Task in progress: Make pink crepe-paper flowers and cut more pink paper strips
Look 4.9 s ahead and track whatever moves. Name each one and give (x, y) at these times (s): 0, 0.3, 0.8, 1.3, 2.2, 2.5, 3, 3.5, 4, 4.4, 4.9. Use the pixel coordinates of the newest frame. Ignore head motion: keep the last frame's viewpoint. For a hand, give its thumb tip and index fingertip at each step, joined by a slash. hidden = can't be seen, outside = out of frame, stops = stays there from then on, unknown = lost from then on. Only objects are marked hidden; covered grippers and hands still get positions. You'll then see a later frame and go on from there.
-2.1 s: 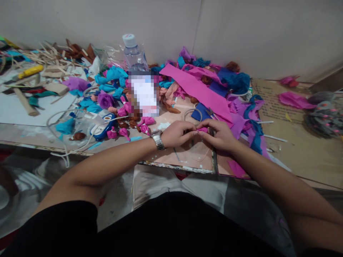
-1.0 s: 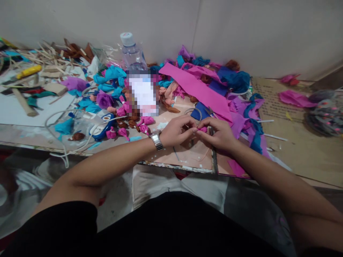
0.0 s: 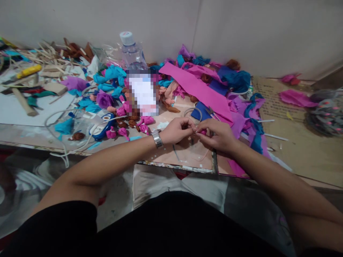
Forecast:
right hand: (197, 134)/(197, 133) (197, 134)/(196, 128) (196, 135)/(195, 130) (197, 133)/(196, 128) (198, 128)/(197, 123) (198, 130)/(197, 123) (198, 130)/(194, 125) (199, 131)/(195, 125) (199, 129)/(197, 126) (199, 131)/(197, 128) (198, 131)/(197, 130)

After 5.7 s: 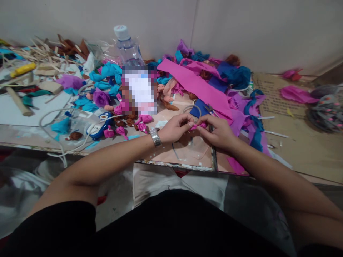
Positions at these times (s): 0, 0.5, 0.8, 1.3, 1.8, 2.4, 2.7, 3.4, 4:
left hand: (198, 123)/(193, 126) (197, 127)/(195, 127) (198, 129)/(196, 126) (197, 127)/(195, 126) (196, 127)/(194, 126) (199, 128)/(194, 125) (199, 128)/(194, 125) (201, 129)/(193, 125) (199, 131)/(195, 126)

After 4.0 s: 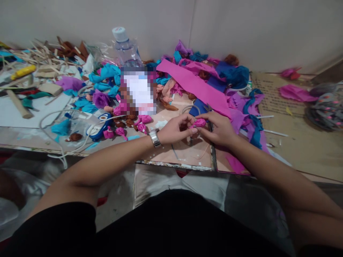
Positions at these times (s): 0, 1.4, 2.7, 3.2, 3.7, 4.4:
small pink crepe-paper flower: (199, 124) (198, 127) (203, 117) (141, 125) (142, 127) (146, 119)
long pink crepe-paper sheet: (195, 85) (195, 85) (195, 85) (195, 85) (195, 85) (189, 79)
left hand: (199, 131)/(194, 126) (189, 131)/(198, 122) (191, 126)/(194, 122) (194, 143)/(196, 139) (196, 141)/(197, 140) (197, 125)/(192, 127)
right hand: (198, 128)/(195, 120) (198, 129)/(194, 124) (199, 123)/(199, 114) (145, 127)/(138, 124) (146, 126)/(141, 123) (195, 99)/(195, 94)

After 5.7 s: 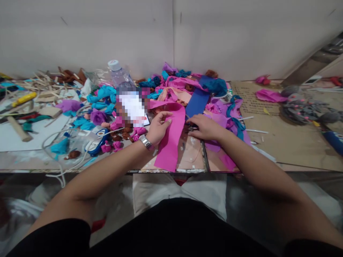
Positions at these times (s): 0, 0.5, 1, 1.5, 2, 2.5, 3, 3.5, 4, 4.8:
long pink crepe-paper sheet: (174, 128) (175, 128) (182, 129) (181, 139) (180, 140) (180, 139) (182, 136) (186, 130) (190, 152) (188, 152)
small pink-handled scissors: (192, 128) (194, 120) (195, 119) (190, 122) (189, 122) (186, 125) (192, 121) (200, 114) (194, 121) (195, 122)
left hand: (172, 121)/(172, 115) (171, 120)/(173, 113) (178, 125)/(177, 115) (180, 123)/(179, 128) (182, 128)/(179, 134) (181, 124)/(176, 132) (172, 120)/(168, 129) (171, 121)/(165, 131) (174, 129)/(169, 138) (176, 116)/(164, 117)
right hand: (189, 133)/(186, 124) (189, 122)/(186, 122) (182, 123)/(188, 124) (179, 126)/(186, 127) (177, 129)/(184, 130) (176, 132)/(183, 132) (182, 124)/(188, 126) (191, 114)/(195, 118) (181, 128)/(184, 118) (187, 127)/(189, 126)

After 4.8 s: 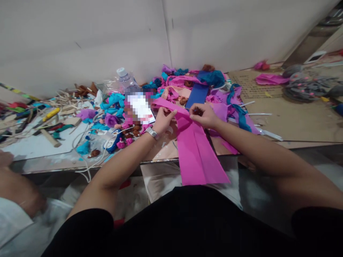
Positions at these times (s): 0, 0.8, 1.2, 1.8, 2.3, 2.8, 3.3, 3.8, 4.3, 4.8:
long pink crepe-paper sheet: (193, 139) (190, 136) (190, 134) (188, 130) (190, 122) (181, 117) (180, 117) (182, 115) (179, 92) (180, 101)
left hand: (179, 110)/(168, 112) (170, 113)/(165, 106) unknown
right hand: (190, 117)/(192, 116) (196, 114)/(188, 112) (195, 114)/(191, 106) (196, 110)/(190, 102) (197, 110)/(194, 93) (195, 112)/(188, 106) (191, 117)/(184, 104) (194, 102)/(191, 91) (189, 88)/(185, 74) (192, 89)/(191, 84)

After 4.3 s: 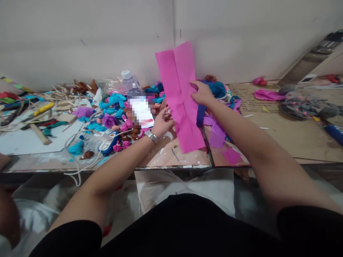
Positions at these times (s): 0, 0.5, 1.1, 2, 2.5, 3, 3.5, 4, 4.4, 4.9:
long pink crepe-paper sheet: (181, 99) (181, 107) (182, 110) stops
small pink-handled scissors: hidden hidden (207, 107) (199, 168) (194, 168) (195, 161) stops
left hand: (175, 121)/(172, 107) (175, 121)/(171, 107) (177, 127)/(176, 110) (183, 129)/(181, 114) (183, 128)/(181, 113) (183, 127)/(182, 114) (182, 125)/(181, 119) stops
right hand: (191, 96)/(188, 82) (194, 97)/(193, 92) (200, 104)/(198, 107) (194, 160)/(186, 160) (193, 159)/(184, 159) (195, 152)/(184, 154) (193, 148)/(185, 152) stops

